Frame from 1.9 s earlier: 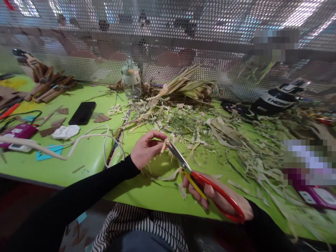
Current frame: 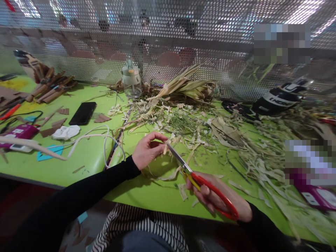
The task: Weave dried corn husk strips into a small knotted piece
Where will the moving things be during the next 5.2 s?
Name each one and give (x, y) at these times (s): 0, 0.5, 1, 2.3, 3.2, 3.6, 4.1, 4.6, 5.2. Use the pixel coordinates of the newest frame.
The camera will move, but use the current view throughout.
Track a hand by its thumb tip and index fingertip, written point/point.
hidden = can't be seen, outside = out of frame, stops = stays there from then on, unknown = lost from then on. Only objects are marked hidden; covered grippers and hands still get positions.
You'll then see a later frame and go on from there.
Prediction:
scissors with red and yellow handles: (197, 180) (211, 167) (205, 173) (196, 175) (221, 160) (229, 158) (224, 155) (223, 163) (221, 174)
small knotted corn husk piece: (166, 146) (163, 140) (164, 142) (166, 139) (170, 146) (172, 146) (168, 143) (173, 145) (173, 151)
left hand: (169, 145)/(165, 141) (165, 138)/(161, 136) (167, 139)/(163, 135) (169, 142)/(165, 136) (172, 144)/(168, 142) (173, 145)/(168, 145) (171, 146)/(167, 140) (173, 150)/(171, 144) (175, 157)/(175, 149)
right hand: (194, 184)/(188, 188) (202, 172)/(202, 170) (198, 174)/(190, 173) (192, 174)/(187, 184) (205, 155)/(201, 147) (176, 145)/(174, 146) (210, 151)/(218, 151) unknown

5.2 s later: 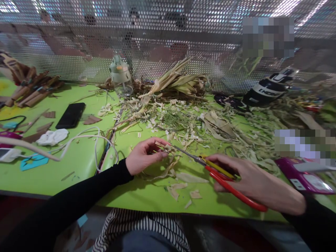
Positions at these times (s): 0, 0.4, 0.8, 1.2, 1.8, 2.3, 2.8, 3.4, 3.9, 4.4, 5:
scissors with red and yellow handles: (214, 169) (215, 170) (221, 174) (212, 173) (210, 174) (214, 155) (202, 166) (178, 188) (176, 190) (179, 193) (183, 197)
small knotted corn husk piece: (166, 148) (166, 148) (167, 148) (167, 151) (167, 152) (165, 143) (161, 140) (157, 143) (157, 143) (158, 137) (159, 134)
left hand: (168, 154)/(168, 147) (168, 155)/(168, 147) (168, 154)/(167, 146) (168, 157)/(168, 149) (169, 158)/(168, 150) (167, 151)/(165, 140) (164, 145)/(156, 139) (163, 147)/(156, 139) (163, 148)/(155, 139) (160, 141)/(153, 134) (158, 138)/(154, 130)
right hand: (207, 182)/(202, 162) (209, 182)/(205, 169) (214, 185)/(205, 163) (202, 186)/(198, 163) (200, 184)/(208, 178) (205, 162)/(213, 155) unknown

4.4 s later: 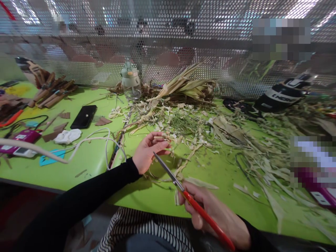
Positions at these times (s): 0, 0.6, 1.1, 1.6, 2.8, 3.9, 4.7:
scissors with red and yellow handles: (189, 197) (192, 201) (188, 189) (188, 187) (225, 157) (245, 159) (209, 193)
small knotted corn husk piece: (167, 141) (168, 138) (165, 141) (164, 141) (168, 138) (181, 139) (179, 144)
left hand: (169, 144)/(162, 137) (167, 141)/(162, 133) (170, 145)/(163, 137) (169, 145)/(163, 138) (167, 139)/(161, 133) (183, 143)/(176, 136) (183, 147)/(179, 139)
right hand: (178, 207)/(182, 204) (188, 219)/(187, 207) (181, 193)/(178, 194) (183, 195)/(179, 196) (221, 155)/(220, 148) (232, 171)/(231, 164) (219, 209)/(187, 184)

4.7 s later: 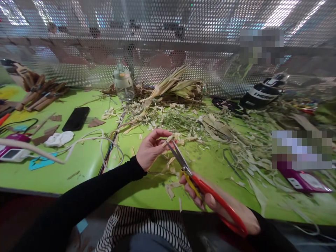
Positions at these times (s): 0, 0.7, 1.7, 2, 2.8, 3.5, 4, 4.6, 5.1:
scissors with red and yellow handles: (197, 183) (202, 186) (197, 183) (197, 184) (199, 185) (201, 188) (204, 193) (209, 181) (201, 152)
small knotted corn husk piece: (169, 140) (170, 141) (169, 141) (172, 139) (171, 141) (170, 142) (171, 139) (170, 136) (159, 133)
left hand: (172, 143)/(169, 136) (174, 143)/(169, 138) (173, 142)/(168, 138) (174, 143)/(168, 138) (175, 144)/(169, 139) (175, 145)/(168, 140) (174, 142)/(168, 137) (172, 139)/(165, 134) (162, 131)/(155, 128)
right hand: (204, 196)/(178, 178) (209, 189)/(186, 187) (183, 187)/(191, 181) (189, 187)/(191, 189) (199, 188)/(187, 190) (197, 188)/(190, 193) (200, 204)/(195, 198) (200, 181)/(198, 181) (198, 153)/(205, 151)

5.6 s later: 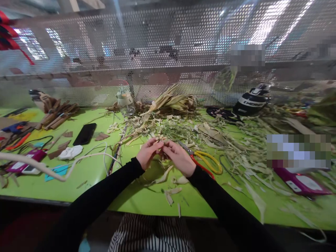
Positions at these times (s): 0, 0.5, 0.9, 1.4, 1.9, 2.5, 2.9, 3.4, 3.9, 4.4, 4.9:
small knotted corn husk piece: (162, 143) (162, 146) (163, 148) (159, 155) (163, 152) (165, 150) (167, 151) (166, 147) (169, 149) (170, 148) (167, 147)
left hand: (164, 142)/(162, 141) (163, 146)/(159, 143) (165, 147)/(160, 147) (163, 155)/(159, 154) (166, 152)/(161, 151) (163, 151)/(162, 143) (168, 146)/(170, 150) (167, 146)/(166, 148) (170, 154)/(166, 157) (168, 154)/(166, 160) (168, 146)/(166, 148)
right hand: (162, 146)/(161, 149) (163, 148)/(165, 154) (162, 149)/(164, 153) (163, 159)/(163, 162) (164, 155)/(169, 163) (167, 150)/(168, 159) (165, 148)/(164, 159) (170, 146)/(171, 146) (166, 150)/(168, 149) (170, 147)/(171, 148) (170, 146)/(168, 146)

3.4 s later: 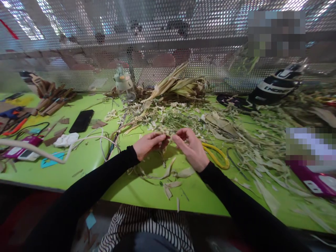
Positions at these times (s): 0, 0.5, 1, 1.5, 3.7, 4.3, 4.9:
small knotted corn husk piece: (168, 138) (171, 139) (172, 138) (168, 137) (182, 135) (180, 137) (168, 130)
left hand: (169, 137)/(168, 138) (172, 145)/(167, 148) (170, 145)/(167, 152) (170, 136)/(168, 139) (173, 135)/(172, 129) (184, 136)/(177, 129) (171, 130)/(163, 128)

